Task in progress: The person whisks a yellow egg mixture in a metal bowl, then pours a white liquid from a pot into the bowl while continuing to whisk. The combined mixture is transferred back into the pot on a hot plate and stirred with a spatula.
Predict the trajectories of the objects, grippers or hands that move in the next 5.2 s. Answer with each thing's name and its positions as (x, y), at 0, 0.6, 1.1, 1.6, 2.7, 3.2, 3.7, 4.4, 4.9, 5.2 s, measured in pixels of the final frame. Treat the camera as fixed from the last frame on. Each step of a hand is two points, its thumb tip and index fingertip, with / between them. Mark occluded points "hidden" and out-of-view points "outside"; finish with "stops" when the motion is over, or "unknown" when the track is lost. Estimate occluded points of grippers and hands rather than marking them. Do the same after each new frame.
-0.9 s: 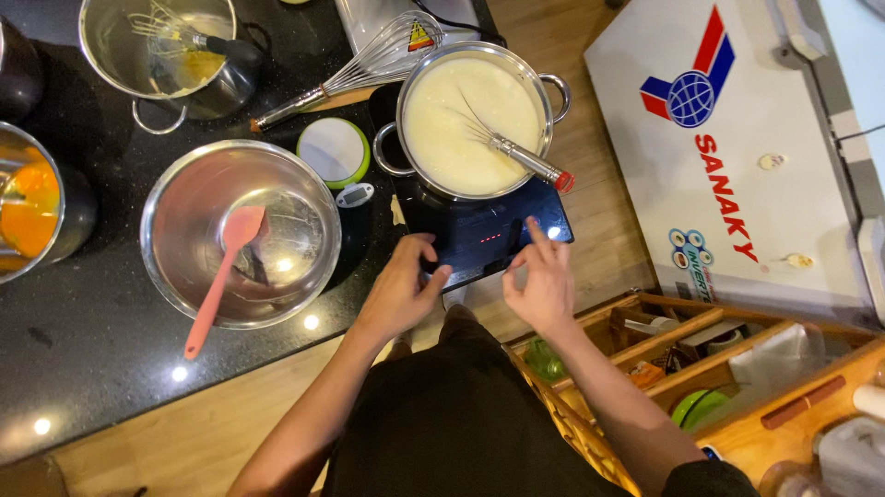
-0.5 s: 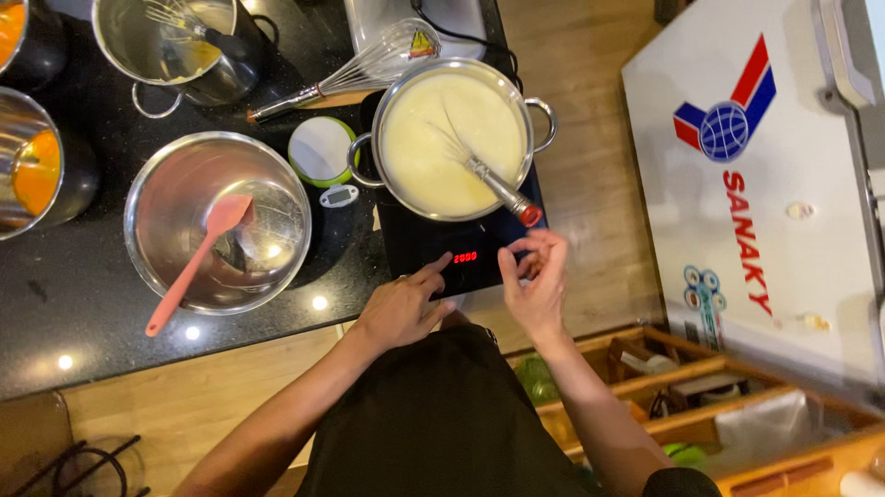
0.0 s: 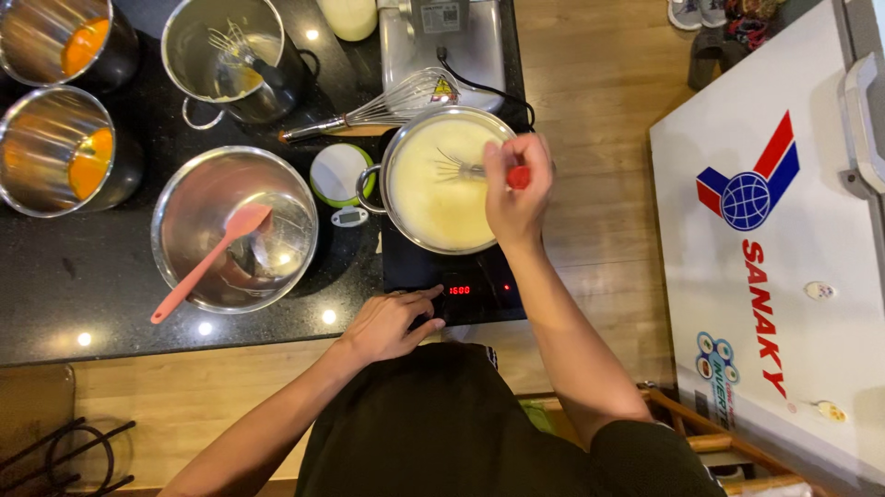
red-tipped metal whisk: (483, 171) (499, 170) (490, 160) (501, 153) (480, 162) (498, 174) (475, 186) (496, 167) (481, 181) (482, 178)
left hand: (439, 324)/(425, 318) (343, 208)/(368, 214) (324, 202)/(363, 218) (338, 215)/(371, 226) (339, 172)/(350, 201) (344, 173)/(354, 204) stops
right hand: (497, 146)/(504, 166) (529, 111)/(533, 164) (510, 103)/(517, 153) (501, 98)/(499, 151) (486, 110)/(491, 161) (474, 118)/(481, 170) (470, 122)/(484, 167) (486, 113)/(485, 167) (472, 118)/(487, 170) (462, 120)/(481, 169)

